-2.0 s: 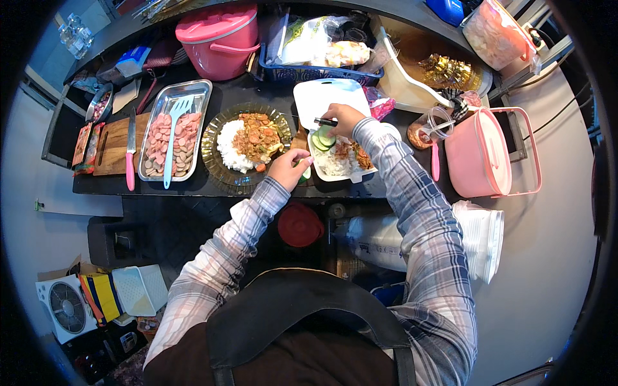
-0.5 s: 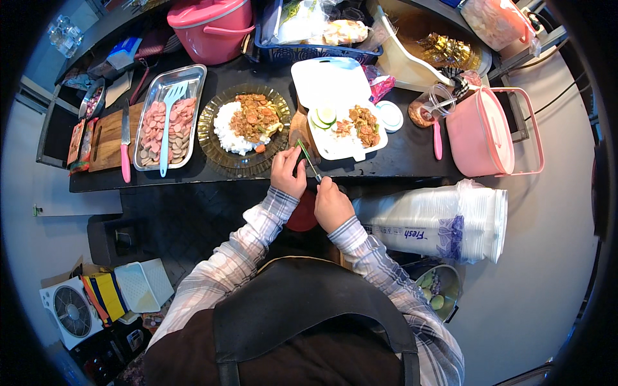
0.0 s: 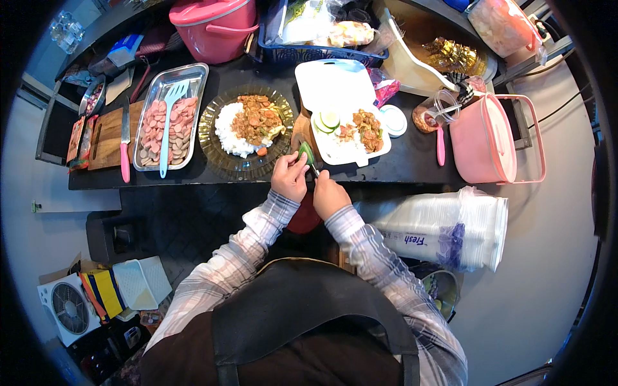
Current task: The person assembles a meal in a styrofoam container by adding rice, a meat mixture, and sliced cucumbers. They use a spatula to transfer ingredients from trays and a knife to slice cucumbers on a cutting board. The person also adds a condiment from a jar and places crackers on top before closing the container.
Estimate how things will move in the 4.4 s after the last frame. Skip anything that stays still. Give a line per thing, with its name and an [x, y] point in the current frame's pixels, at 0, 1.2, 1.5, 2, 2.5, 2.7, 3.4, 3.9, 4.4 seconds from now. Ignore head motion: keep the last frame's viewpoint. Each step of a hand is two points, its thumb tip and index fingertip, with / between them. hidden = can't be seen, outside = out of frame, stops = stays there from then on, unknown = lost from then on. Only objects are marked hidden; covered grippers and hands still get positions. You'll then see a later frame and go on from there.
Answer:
black-handled knife: [313, 166] [313, 167] [311, 166] [313, 165] [311, 157] [312, 156] [325, 149] [271, 138] [253, 139]
cucumber end piece: [302, 152] [301, 151] [301, 153] [291, 156] [267, 193] [226, 154] [226, 108] [227, 82] [227, 82]
bunch of cucumber slices: hidden [315, 153] [315, 153] [309, 155] [310, 155] [308, 156] [301, 164] [234, 166] [207, 153]
left hand: [304, 167]/[304, 153] [302, 164]/[301, 154] [305, 166]/[303, 155] [286, 166]/[279, 151] [263, 192]/[271, 177] [231, 163]/[230, 138] [230, 75]/[226, 64] [230, 119]/[235, 112] [209, 150]/[211, 140]
right hand: [317, 183]/[323, 185] [316, 187]/[325, 189] [317, 183]/[323, 185] [317, 178]/[325, 179] [305, 165]/[319, 161] [306, 165]/[320, 157] [305, 172]/[314, 169] [250, 164]/[255, 160] [237, 160]/[241, 157]

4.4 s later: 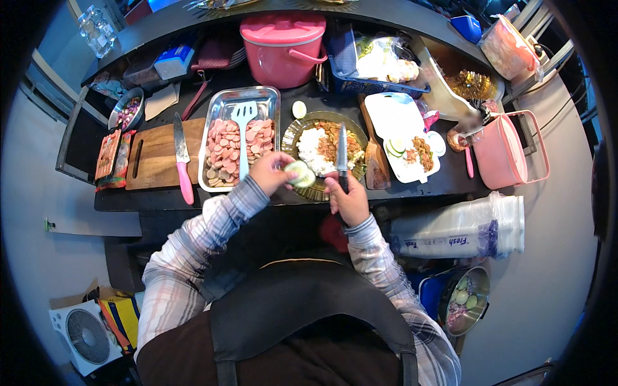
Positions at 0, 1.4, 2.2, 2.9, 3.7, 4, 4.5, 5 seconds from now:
black-handled knife: [343, 162] [390, 161] [389, 165] [385, 185] [373, 153] stops
bunch of cucumber slices: [300, 175] [294, 137] [293, 142] [294, 134] stops
small clear bag of crackers: [402, 71] [402, 71] [402, 71] [402, 71] [402, 71] [405, 70] [403, 57] [403, 74]
left hand: [296, 172]/[295, 162] [298, 133]/[300, 122] [299, 134]/[301, 125] [288, 130]/[292, 120] [269, 140]/[269, 122] [260, 169]/[256, 149] [254, 187]/[250, 170] [260, 182]/[262, 166]
right hand: [330, 181]/[330, 179] [386, 176]/[386, 170] [388, 180]/[387, 172] [387, 209]/[391, 190] [390, 163]/[389, 150] [419, 73]/[414, 61] [401, 69]/[411, 56] [419, 90]/[421, 75]

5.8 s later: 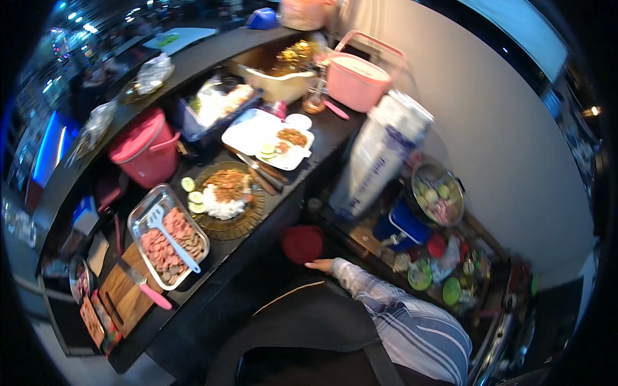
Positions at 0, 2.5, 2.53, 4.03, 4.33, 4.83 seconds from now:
clear plastic cracker tub: [304, 12] [278, 308] [283, 328] [296, 349] [294, 342] [296, 349]
orange lid with plastic sheet: hidden [232, 206] [245, 256] [207, 251] [177, 272] [251, 298]
left hand: [252, 317]/[247, 316] [139, 225]/[151, 207] [153, 221]/[167, 206] [220, 316]/[219, 301] [178, 306]/[174, 294] [239, 317]/[234, 309]
right hand: [309, 258]/[318, 257] [395, 252]/[394, 243] [390, 291]/[394, 286] [205, 180]/[211, 189] [295, 297]/[259, 281] [360, 337]/[299, 356]

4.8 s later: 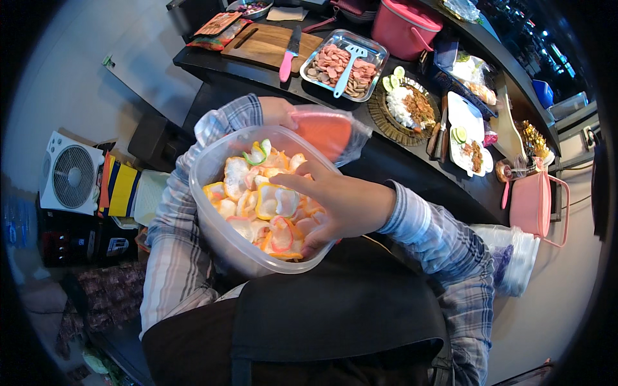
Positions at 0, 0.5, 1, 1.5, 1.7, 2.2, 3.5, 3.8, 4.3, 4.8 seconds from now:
clear plastic cracker tub: [266, 201] [256, 188] [294, 191] [302, 201] [297, 190] [282, 168] [276, 159] [275, 156] [275, 160] [278, 164]
orange lid with plastic sheet: [322, 133] [336, 142] [349, 91] [298, 63] [293, 50] [298, 41] [306, 41] stops
handful of crackers: hidden hidden [325, 154] [423, 67] [405, 97] [390, 107] [394, 106] [396, 107] [396, 116] [394, 117]
left hand: [294, 129]/[298, 127] [303, 130]/[309, 131] [317, 85]/[326, 82] [271, 74]/[279, 71] [264, 61]/[274, 60] [268, 49]/[276, 46] [278, 45]/[286, 43] stops
right hand: [311, 252]/[277, 177] [293, 231]/[248, 188] [351, 181]/[317, 138] [426, 67]/[403, 53] [403, 92]/[402, 79] [384, 117]/[400, 99] [383, 114]/[392, 103] [381, 117]/[390, 102] [413, 113]/[415, 110] [401, 109]/[397, 105]

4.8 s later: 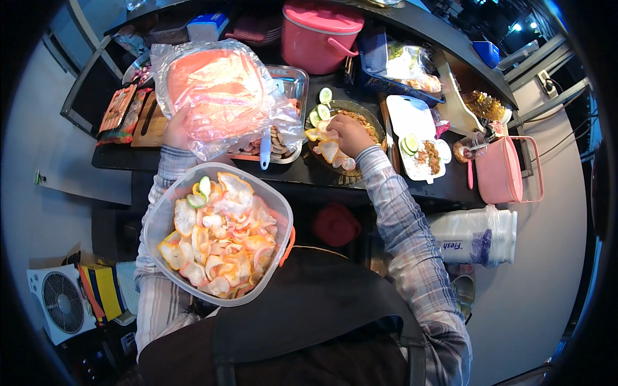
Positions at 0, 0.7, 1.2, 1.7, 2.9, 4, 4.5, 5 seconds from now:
clear plastic cracker tub: [218, 234] [224, 235] [221, 231] [219, 232] [215, 233] [232, 233] [221, 236] [217, 234]
orange lid with plastic sheet: [216, 93] [231, 88] [219, 81] [195, 75] [197, 76] [211, 76] [207, 79] [204, 78]
single pale cracker: hidden hidden [273, 198] [363, 160] [364, 171] hidden hidden hidden
single whitish cracker: hidden hidden hidden hidden hidden hidden [256, 208] [354, 140]
left hand: [186, 105]/[195, 98] [199, 101]/[211, 97] [193, 97]/[208, 91] [168, 100]/[179, 93] [171, 102]/[183, 96] [185, 95]/[194, 87] [177, 100]/[190, 93] [174, 99]/[188, 92]
right hand: [335, 134]/[330, 130] [253, 227]/[224, 211] [279, 191]/[272, 180] [365, 156]/[369, 154] [278, 203]/[273, 189] [361, 164]/[362, 159] [272, 214]/[268, 209] [371, 148]/[373, 145]

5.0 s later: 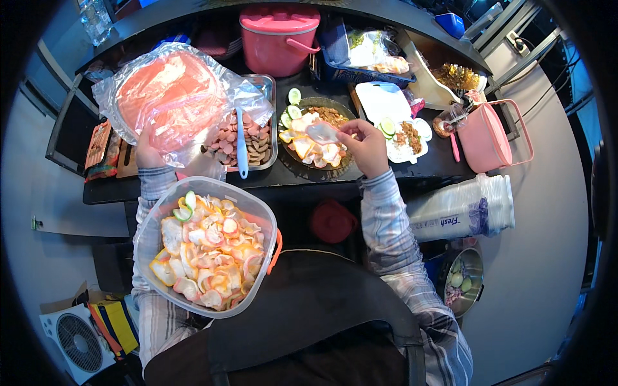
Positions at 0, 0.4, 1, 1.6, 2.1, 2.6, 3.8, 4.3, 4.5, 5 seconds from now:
clear plastic cracker tub: [207, 247] [207, 244] [207, 246] [206, 252] [228, 287] [265, 295] [265, 264] [241, 294] [246, 290] [281, 285]
orange lid with plastic sheet: [172, 99] [171, 100] [165, 103] [159, 105] [259, 155] [275, 199] [256, 179] [220, 219] [237, 209] [287, 171]
single whitish cracker: [323, 132] [317, 134] [305, 134] [298, 128] hidden hidden hidden hidden hidden hidden
left hand: [147, 124]/[159, 116] [148, 124]/[158, 117] [145, 129]/[155, 121] [133, 138]/[142, 129] [178, 166]/[193, 156] [230, 176]/[255, 157] [228, 158]/[263, 154] [197, 189]/[240, 178] [197, 177]/[242, 166] [245, 122]/[295, 123]
right hand: [340, 136]/[342, 133] [333, 136]/[334, 136] [324, 149]/[321, 144] [387, 120]/[382, 116] [310, 115]/[310, 79] [351, 238]/[347, 212] [290, 253]/[257, 223] [257, 298]/[220, 259] [346, 233]/[351, 128] unknown

